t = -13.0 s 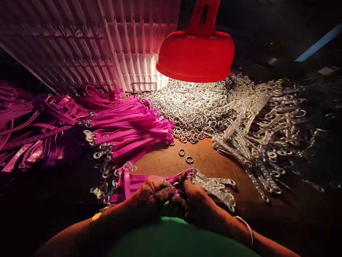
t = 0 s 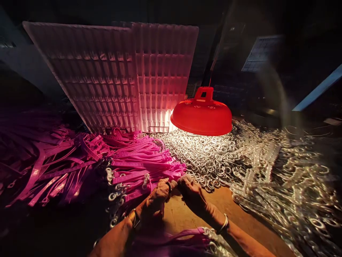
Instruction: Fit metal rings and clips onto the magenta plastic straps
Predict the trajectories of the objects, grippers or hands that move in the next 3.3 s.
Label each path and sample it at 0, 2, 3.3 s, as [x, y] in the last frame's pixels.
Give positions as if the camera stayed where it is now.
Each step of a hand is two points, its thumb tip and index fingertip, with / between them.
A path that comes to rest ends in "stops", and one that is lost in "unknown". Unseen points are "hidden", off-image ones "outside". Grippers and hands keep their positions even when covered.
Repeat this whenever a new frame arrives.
magenta strap with metal clip: [160, 208] [153, 204] [147, 232]
left hand: [179, 180]/[177, 189] [189, 205]/[181, 216] [191, 251]/outside

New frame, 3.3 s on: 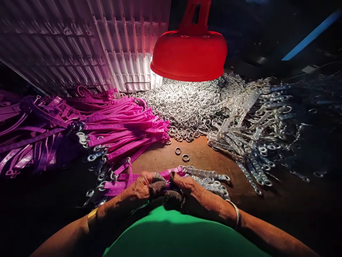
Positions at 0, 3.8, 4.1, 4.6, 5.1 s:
magenta strap with metal clip: hidden hidden [124, 146] [123, 150] [125, 155]
small metal ring: hidden hidden hidden [167, 128] [162, 150]
right hand: [169, 194]/[169, 191] [171, 96]/[169, 95] [169, 100]/[168, 99] [169, 126]/[168, 131] [164, 142]/[164, 150]

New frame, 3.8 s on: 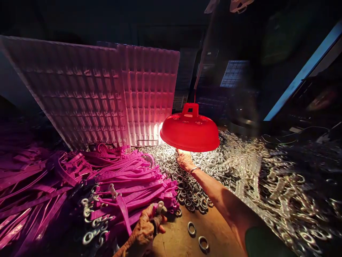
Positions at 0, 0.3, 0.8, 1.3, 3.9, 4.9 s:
magenta strap with metal clip: hidden [126, 217] [126, 228] [128, 237] [129, 236] outside
small metal ring: hidden hidden [176, 195] [172, 231] hidden hidden
right hand: [177, 156]/[175, 154] [176, 159]/[174, 158] [179, 193]/[177, 198] [175, 218]/[174, 231] [175, 216]/[176, 221] outside

